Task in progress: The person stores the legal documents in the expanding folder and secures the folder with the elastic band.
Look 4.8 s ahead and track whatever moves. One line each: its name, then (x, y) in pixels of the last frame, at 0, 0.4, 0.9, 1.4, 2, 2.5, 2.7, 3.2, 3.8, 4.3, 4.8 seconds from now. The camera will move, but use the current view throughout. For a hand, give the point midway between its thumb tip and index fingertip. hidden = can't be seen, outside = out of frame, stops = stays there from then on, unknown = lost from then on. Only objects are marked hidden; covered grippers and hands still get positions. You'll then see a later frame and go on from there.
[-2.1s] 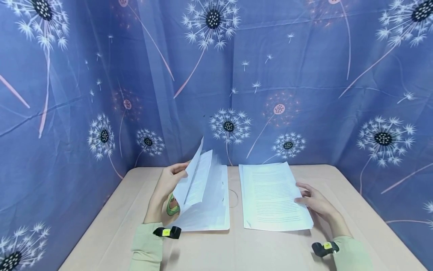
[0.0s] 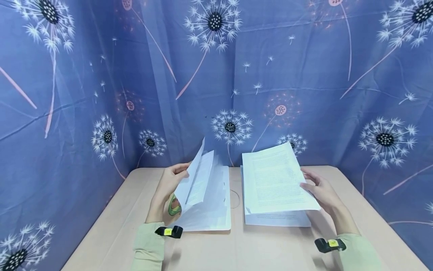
set of printed white documents: (275, 181) (274, 175) (270, 172) (262, 169) (253, 167) (247, 167) (243, 168) (238, 171) (232, 174) (227, 176) (224, 178)
right hand: (303, 175) (302, 170) (298, 166) (291, 163) (281, 160) (274, 160) (271, 161) (266, 161) (258, 164) (250, 167) (243, 169)

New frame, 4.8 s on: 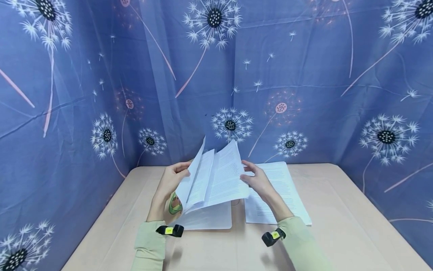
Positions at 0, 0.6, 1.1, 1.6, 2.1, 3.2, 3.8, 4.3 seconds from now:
set of printed white documents: (224, 176) (220, 178) (218, 179) (216, 180) (213, 180) (212, 181) hidden hidden
right hand: (243, 168) (236, 170) (231, 173) (224, 176) (218, 181) (218, 182) (233, 184) (245, 186)

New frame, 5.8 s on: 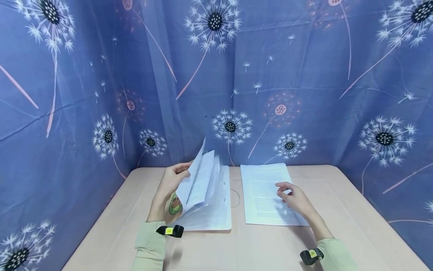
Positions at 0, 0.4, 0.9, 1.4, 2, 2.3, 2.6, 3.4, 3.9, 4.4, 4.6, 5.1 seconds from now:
set of printed white documents: (271, 193) (271, 193) (271, 193) (271, 193) (271, 193) (271, 193) (273, 194) (273, 191) (273, 189) (274, 187) stops
right hand: (279, 188) (287, 190) (294, 190) (297, 191) (297, 197) (297, 199) (300, 199) (301, 197) (303, 192) (304, 190) (304, 189) (305, 186)

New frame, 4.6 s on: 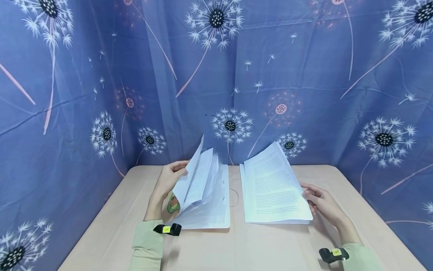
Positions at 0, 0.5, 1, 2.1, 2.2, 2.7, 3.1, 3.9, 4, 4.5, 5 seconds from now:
set of printed white documents: (274, 186) (275, 184) (275, 182) (274, 194) (273, 194) (273, 190) (275, 182) (269, 172) (269, 173) (266, 172) (257, 171)
right hand: (303, 189) (305, 186) (305, 185) (304, 196) (301, 197) (302, 195) (303, 191) (297, 182) (298, 182) (293, 181) (285, 178)

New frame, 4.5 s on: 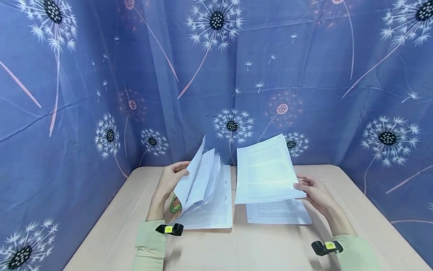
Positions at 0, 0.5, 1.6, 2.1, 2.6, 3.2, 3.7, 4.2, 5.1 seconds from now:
set of printed white documents: (267, 172) (258, 171) (244, 175) (240, 175) (235, 177) (232, 178) (229, 180) (226, 182) (220, 183)
right hand: (295, 181) (287, 178) (271, 180) (267, 179) (261, 180) (257, 181) (252, 182) (242, 183) (231, 184)

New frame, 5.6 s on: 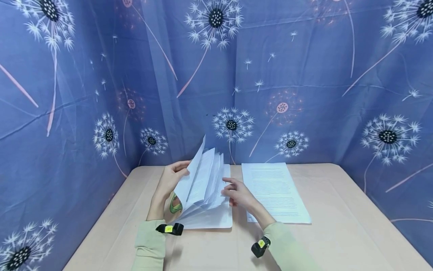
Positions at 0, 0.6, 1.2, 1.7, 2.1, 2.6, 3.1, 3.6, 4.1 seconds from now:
right hand: (224, 185) (219, 186) (217, 188) (220, 186) (231, 185) (244, 187) (256, 189) (268, 189) (279, 189)

